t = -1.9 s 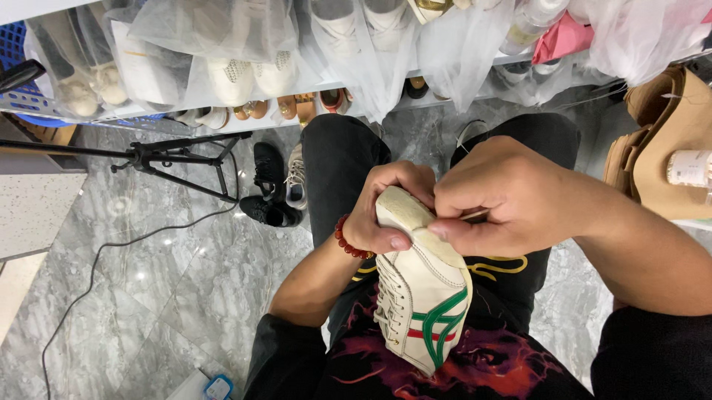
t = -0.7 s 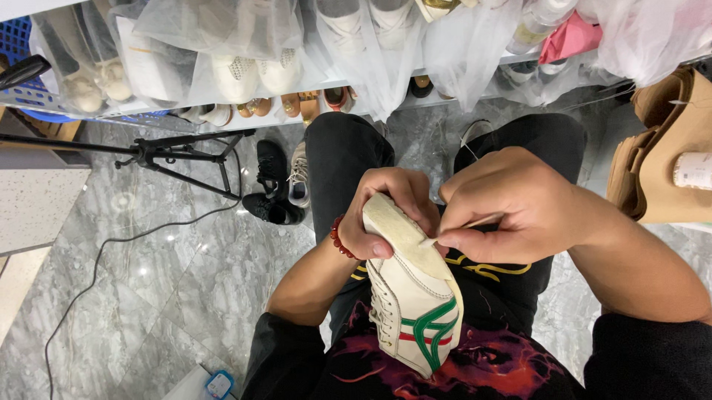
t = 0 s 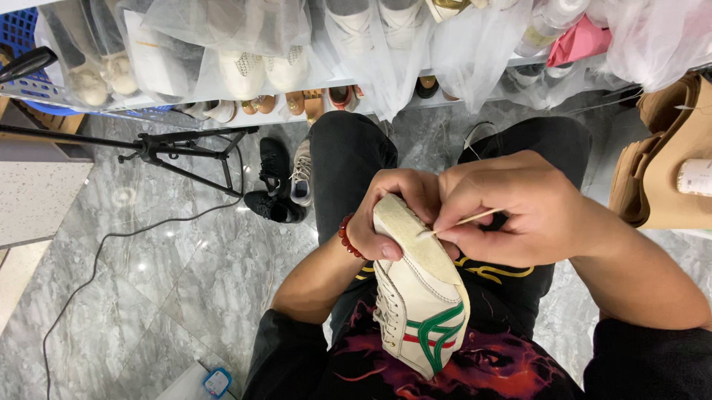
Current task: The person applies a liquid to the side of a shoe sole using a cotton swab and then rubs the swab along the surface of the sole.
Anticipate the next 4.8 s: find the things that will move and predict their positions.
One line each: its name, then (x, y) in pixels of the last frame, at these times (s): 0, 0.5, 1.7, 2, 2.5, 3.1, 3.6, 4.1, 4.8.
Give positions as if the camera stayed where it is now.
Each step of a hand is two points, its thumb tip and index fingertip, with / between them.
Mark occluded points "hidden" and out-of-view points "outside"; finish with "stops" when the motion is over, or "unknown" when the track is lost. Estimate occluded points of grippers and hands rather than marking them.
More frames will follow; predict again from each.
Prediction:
cream sneaker with green and red stripes: (421, 289) (420, 288) (424, 292) (427, 292) (435, 289) (423, 287) (427, 276) (423, 268) (419, 265)
wooden cotton swab: (461, 222) (480, 244) (477, 234) (480, 226) (474, 208) (476, 245) (496, 203) (490, 215) (478, 228)
left hand: (391, 254)/(419, 221) (391, 251)/(422, 219) (415, 255)/(436, 226) (422, 255)/(442, 216) (438, 256)/(444, 215) (405, 255)/(414, 209) (420, 240)/(420, 194) (436, 242)/(400, 152) (430, 242)/(393, 155)
right hand: (449, 232)/(451, 225) (460, 258)/(463, 250) (455, 249)/(458, 243) (453, 242)/(458, 238) (453, 227)/(457, 221) (455, 257)/(459, 253) (484, 202)/(486, 201) (484, 215)/(484, 208) (455, 228)/(462, 222)

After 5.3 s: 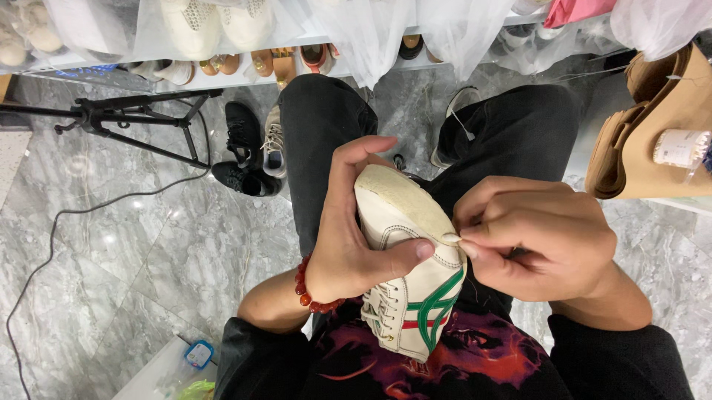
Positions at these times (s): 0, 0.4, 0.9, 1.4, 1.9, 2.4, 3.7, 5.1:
cream sneaker with green and red stripes: (414, 267) (415, 262) (407, 258) (406, 249) (401, 249) (399, 255) (395, 236) (388, 241)
wooden cotton swab: (476, 241) (498, 224) (494, 219) (519, 176) (465, 211) (471, 244) (465, 211) (449, 247)
left hand: (429, 246)/(385, 147) (434, 243)/(359, 145) (402, 229)/(357, 144) (391, 211)/(363, 128) (386, 224)/(402, 119) (382, 230)/(400, 124) (412, 223)/(335, 101) (413, 255)/(333, 124)
right hand: (459, 232)/(483, 237) (462, 233)/(479, 208) (458, 226)/(476, 207) (496, 198)/(501, 172) (463, 218)/(461, 205) (459, 248)/(468, 240) (455, 214)/(459, 209) (440, 248)/(457, 243)

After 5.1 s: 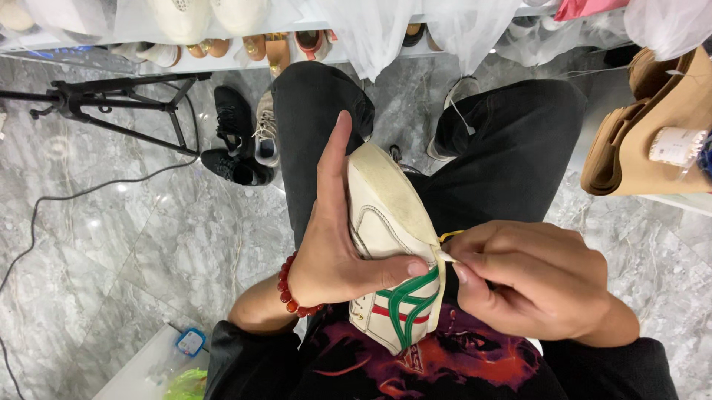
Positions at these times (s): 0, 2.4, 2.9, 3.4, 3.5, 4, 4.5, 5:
cream sneaker with green and red stripes: (396, 253) (393, 238) (393, 237) (385, 236) (380, 237) (393, 250) (398, 258) (399, 258)
wooden cotton swab: (462, 263) hidden hidden hidden (533, 112) (479, 248) (478, 247) (475, 253)
left hand: (422, 269)/(339, 125) (404, 218)/(336, 106) (405, 213)/(336, 104) (399, 216)/(333, 98) (398, 217)/(332, 92) (420, 250)/(343, 118) (424, 260)/(348, 126) (425, 258)/(349, 127)

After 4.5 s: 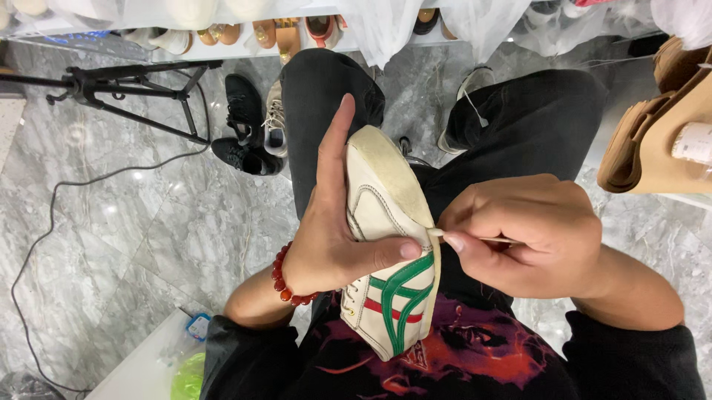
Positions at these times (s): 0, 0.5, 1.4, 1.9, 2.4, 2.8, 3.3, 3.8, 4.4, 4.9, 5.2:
cream sneaker with green and red stripes: (390, 247) (392, 247) (394, 247) (390, 249) (384, 240) (381, 241) (376, 241) (363, 210) (340, 142) (382, 117) (369, 123)
wooden cotton swab: (474, 237) (470, 243) (468, 247) (461, 245) (452, 248) (448, 257) (441, 270) (460, 239) (468, 155) (455, 114) (442, 109)
left hand: (418, 249)/(341, 110) (419, 247)/(342, 110) (417, 239)/(332, 101) (410, 238)/(334, 101) (401, 219)/(334, 97) (397, 213)/(334, 98) (384, 200)/(332, 102) (355, 150)/(309, 73) (302, 74)/outside (318, 174)/(301, 118) (398, 246)/(388, 213)
right hand: (445, 233)/(479, 242) (447, 231)/(485, 238) (452, 233)/(503, 244) (446, 237)/(493, 249) (436, 241)/(475, 251) (433, 250)/(467, 258) (426, 263)/(452, 270) (445, 236)/(457, 242) (443, 194)/(434, 168) (455, 139)/(417, 131) (461, 137)/(418, 138)

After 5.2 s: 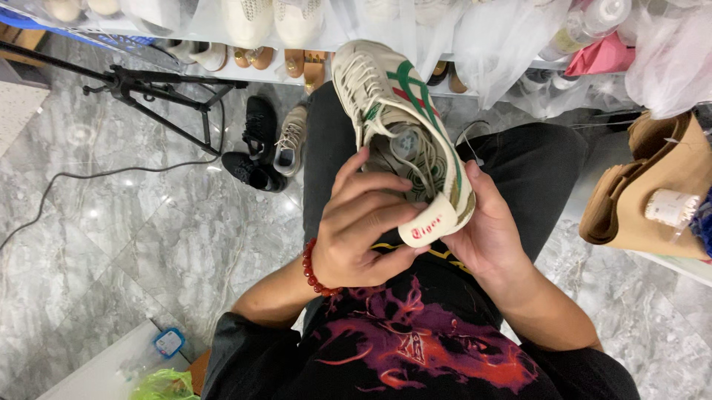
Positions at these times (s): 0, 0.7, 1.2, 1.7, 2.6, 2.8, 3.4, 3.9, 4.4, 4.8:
cream sneaker with green and red stripes: (403, 139) (393, 131) (384, 143) (369, 206) (346, 193) (346, 192) (349, 192) (349, 194) (361, 191) (391, 198)
wooden cotton swab: (461, 138) hidden hidden (490, 259) (444, 248) (445, 249) (435, 254) (442, 255) (516, 221) (547, 124)
left hand: (421, 242)/(418, 210) (430, 239)/(436, 219) (432, 229)/(430, 205) (405, 218)/(386, 199) (423, 236)/(397, 208) (421, 236)/(396, 207) (419, 241)/(397, 210) (422, 241)/(398, 212) (417, 237)/(401, 212) (385, 211)/(370, 188)
right hand: (475, 162)/(437, 161) (474, 170)/(437, 159) (466, 161)/(423, 163) (473, 244)/(494, 234) (450, 239)/(453, 229) (454, 236)/(457, 230) (447, 242)/(453, 236) (452, 243)/(460, 237) (531, 218)/(533, 214) (554, 125)/(548, 124)

